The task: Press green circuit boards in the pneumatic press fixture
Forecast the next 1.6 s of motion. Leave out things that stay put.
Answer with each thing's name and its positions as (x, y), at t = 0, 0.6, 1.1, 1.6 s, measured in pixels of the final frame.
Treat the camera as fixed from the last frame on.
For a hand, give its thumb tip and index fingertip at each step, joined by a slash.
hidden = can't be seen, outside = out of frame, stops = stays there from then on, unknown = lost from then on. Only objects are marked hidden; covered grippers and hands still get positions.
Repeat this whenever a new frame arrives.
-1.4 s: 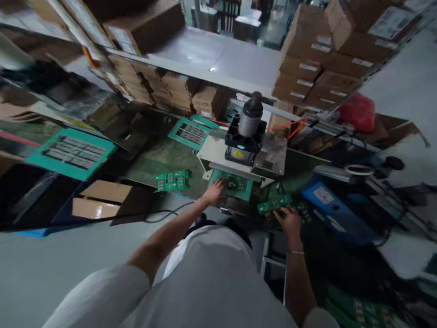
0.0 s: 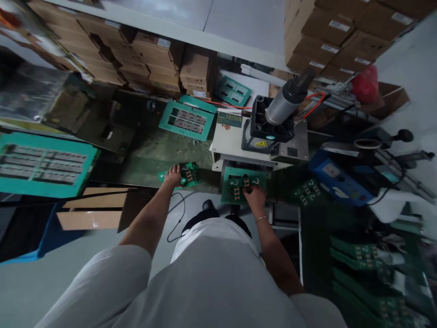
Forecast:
left hand: (189, 184)/(181, 165) (229, 195)/(234, 177) (228, 194)/(229, 174) (228, 192)/(213, 175)
right hand: (245, 190)/(249, 190) (251, 193)/(257, 177) (259, 185)/(264, 175) unknown

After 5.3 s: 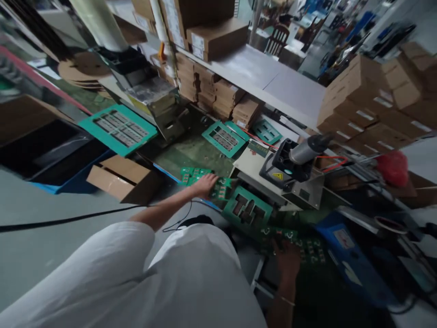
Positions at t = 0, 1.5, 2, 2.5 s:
green circuit board: (214, 187) (191, 178) stops
left hand: (212, 203)/(224, 182) (229, 211)/(239, 196) (229, 211)/(237, 195) (231, 203)/(237, 188)

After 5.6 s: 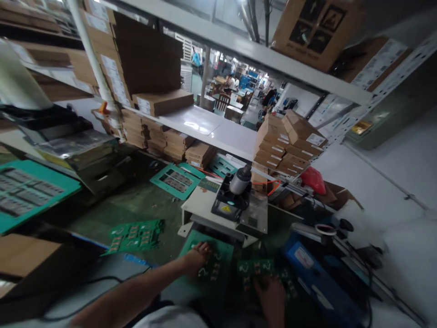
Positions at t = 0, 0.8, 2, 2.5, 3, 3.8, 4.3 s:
green circuit board: (207, 262) hidden (145, 238) stops
green circuit board: (256, 270) (233, 266) (212, 263) (210, 261) (207, 261) hidden hidden
right hand: (255, 280)/(257, 284) (230, 274)/(237, 281) (217, 281)/(226, 259) (234, 262)/(241, 255) (246, 243)/(247, 244) (286, 291)/(288, 291) (280, 285)/(284, 286)

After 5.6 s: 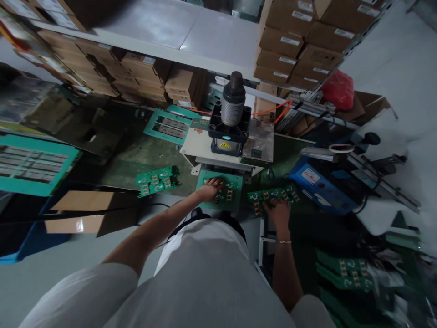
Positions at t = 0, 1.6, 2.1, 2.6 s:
green circuit board: (220, 190) (155, 181) stops
green circuit board: (266, 198) (220, 190) stops
left hand: (214, 201)/(224, 183) (203, 199)/(209, 181) (200, 198)/(206, 181) (199, 195)/(204, 178)
right hand: (264, 202)/(268, 203) (227, 199)/(235, 184) (250, 176)/(256, 175) (252, 173)/(254, 171)

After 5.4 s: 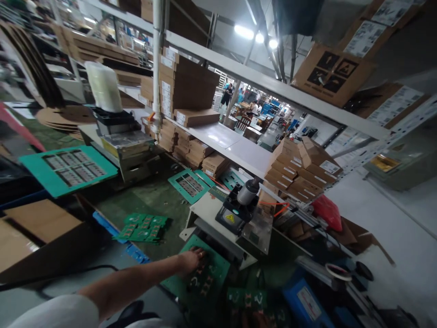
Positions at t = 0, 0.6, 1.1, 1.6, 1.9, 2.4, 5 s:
green circuit board: (201, 273) (204, 277) (209, 275) (209, 277) (180, 248) (151, 229) (148, 233)
green circuit board: hidden hidden outside (242, 319) (238, 313) (207, 273) hidden
left hand: (196, 269)/(207, 261) (193, 278)/(206, 264) (204, 280)/(210, 267) (195, 295)/(216, 270) (168, 260)/(191, 233) (149, 241)/(162, 221) unknown

